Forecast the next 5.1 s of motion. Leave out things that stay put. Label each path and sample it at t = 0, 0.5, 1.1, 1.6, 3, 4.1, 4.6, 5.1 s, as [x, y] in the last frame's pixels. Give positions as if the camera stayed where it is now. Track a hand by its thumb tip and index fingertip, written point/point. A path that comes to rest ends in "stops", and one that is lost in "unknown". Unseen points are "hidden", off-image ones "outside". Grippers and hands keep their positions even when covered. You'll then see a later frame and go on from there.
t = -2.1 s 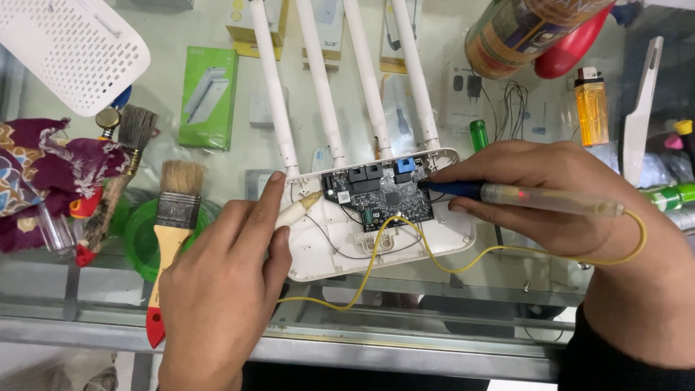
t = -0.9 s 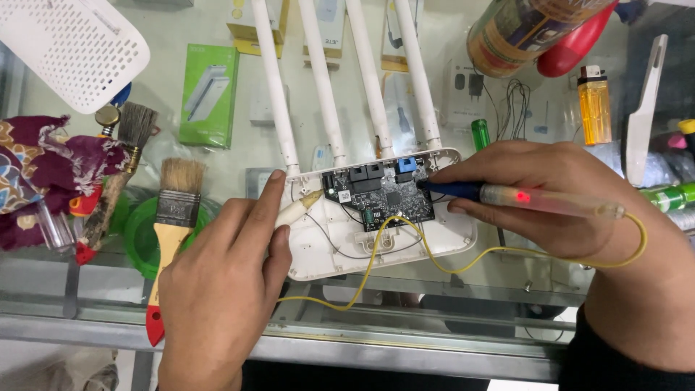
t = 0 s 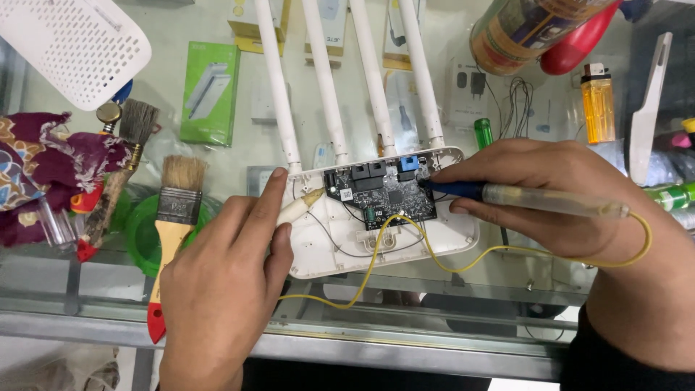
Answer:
clear tester probe pen with blue tip and yellow wire: [530, 198] [528, 197] [548, 197] [527, 198] [519, 198] [524, 202] [514, 201] [525, 201]
right hand: [461, 214]/[435, 180] [458, 214]/[433, 180] [476, 206]/[450, 169] [462, 203]/[439, 165] [456, 200]/[436, 158] [457, 207]/[435, 164] [448, 204]/[430, 163] [458, 206]/[437, 161]

